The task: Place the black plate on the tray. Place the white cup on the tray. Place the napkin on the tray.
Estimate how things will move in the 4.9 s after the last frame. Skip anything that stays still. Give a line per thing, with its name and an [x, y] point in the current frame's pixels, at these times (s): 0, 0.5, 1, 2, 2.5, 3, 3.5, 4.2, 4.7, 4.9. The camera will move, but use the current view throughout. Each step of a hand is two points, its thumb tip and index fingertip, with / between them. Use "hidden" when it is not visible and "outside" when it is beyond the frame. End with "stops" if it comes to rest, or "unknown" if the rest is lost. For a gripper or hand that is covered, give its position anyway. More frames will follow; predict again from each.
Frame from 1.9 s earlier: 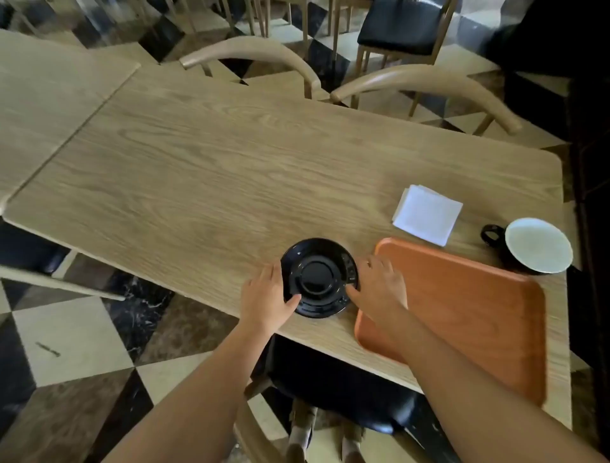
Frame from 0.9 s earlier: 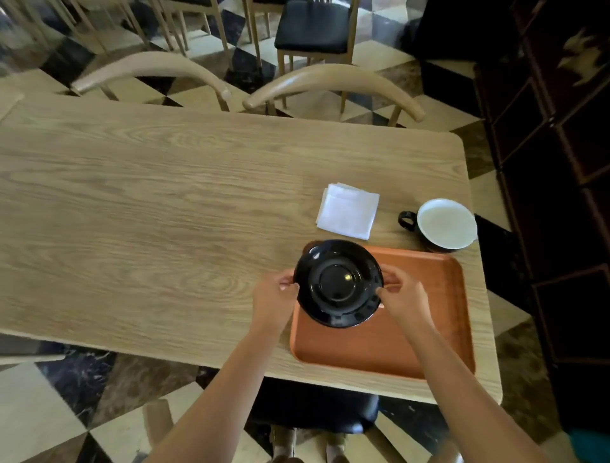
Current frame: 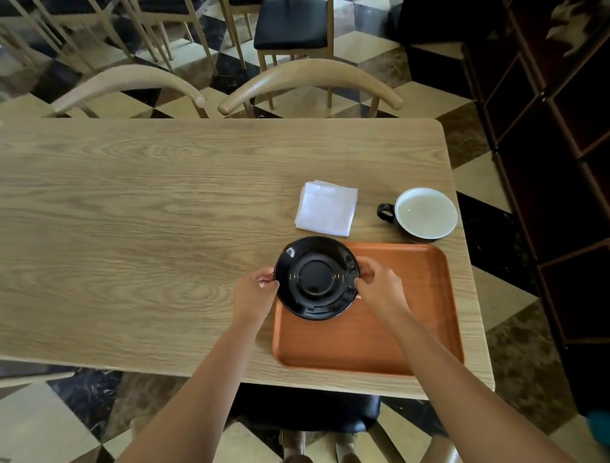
black cup with white interior: [424, 215] [424, 215] [424, 215] [424, 254] stops
folded white napkin: [327, 208] [327, 208] [327, 208] [327, 208] [327, 208] [327, 208] [327, 208] [327, 207] [325, 192] [336, 208]
left hand: [275, 284]/[280, 271] [336, 246]/[333, 225] [403, 244]/[409, 210] [414, 280]/[399, 263] [411, 282]/[400, 262] [383, 269]/[385, 237] [315, 220]/[323, 195] [304, 201]/[307, 205] [302, 192]/[309, 192] [303, 210]/[311, 204]
right hand: [360, 280]/[350, 261] [415, 248]/[410, 230] [436, 259]/[436, 236] [435, 290]/[440, 275] [434, 297]/[440, 278] [430, 262]/[431, 245] [342, 224]/[334, 198] [341, 225]/[333, 201] [340, 199]/[341, 179] [365, 204]/[363, 182]

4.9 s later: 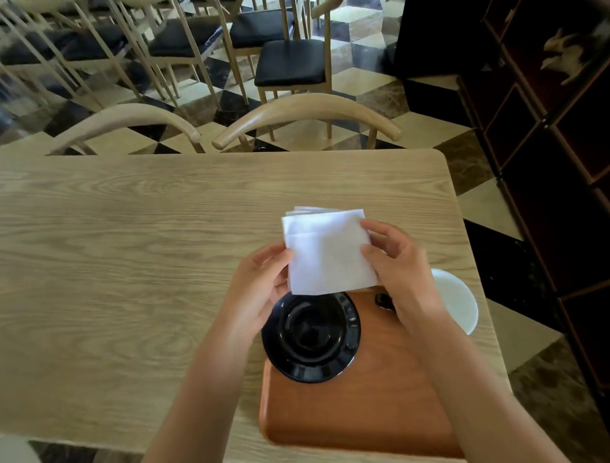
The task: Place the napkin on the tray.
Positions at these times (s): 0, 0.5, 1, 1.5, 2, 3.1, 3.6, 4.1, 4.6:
black saucer plate: [311, 331] [311, 331] [311, 331] [311, 331] [311, 331] [312, 354] stops
black cup with white interior: [440, 304] [440, 304] [440, 304] [440, 304] [440, 304] [440, 304] [440, 304] [434, 304] [424, 304]
folded white napkin: [329, 251] [406, 360] [430, 405] [429, 403] [431, 405] stops
left hand: [291, 254]/[301, 247] [360, 353]/[357, 356] [393, 422]/[402, 406] [404, 430]/[409, 397] [412, 439]/[410, 393] [312, 452]/[309, 403] [334, 430]/[326, 382] [411, 345]/[406, 318] [401, 337]/[397, 324]
right hand: [362, 246]/[359, 221] [449, 359]/[442, 323] [468, 414]/[460, 375] [450, 431]/[448, 394] [439, 435]/[435, 401] [347, 434]/[340, 398] [360, 409]/[353, 378] [451, 352]/[454, 321] [443, 352]/[444, 329]

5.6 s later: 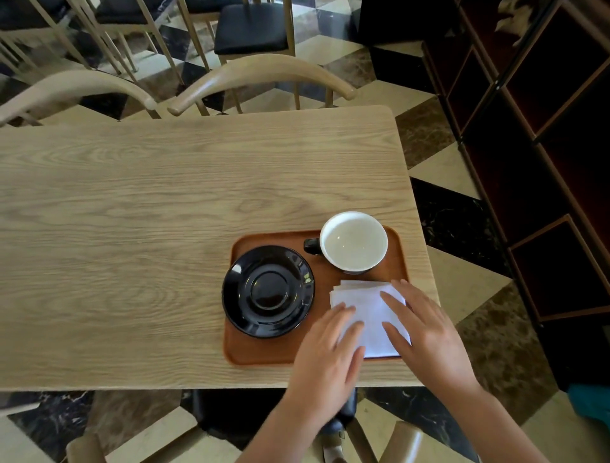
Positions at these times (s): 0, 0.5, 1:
folded white napkin: [370, 319] [361, 316] [356, 317]
right hand: [387, 318]/[385, 292] [378, 344]/[375, 308] [373, 349]/[370, 313]

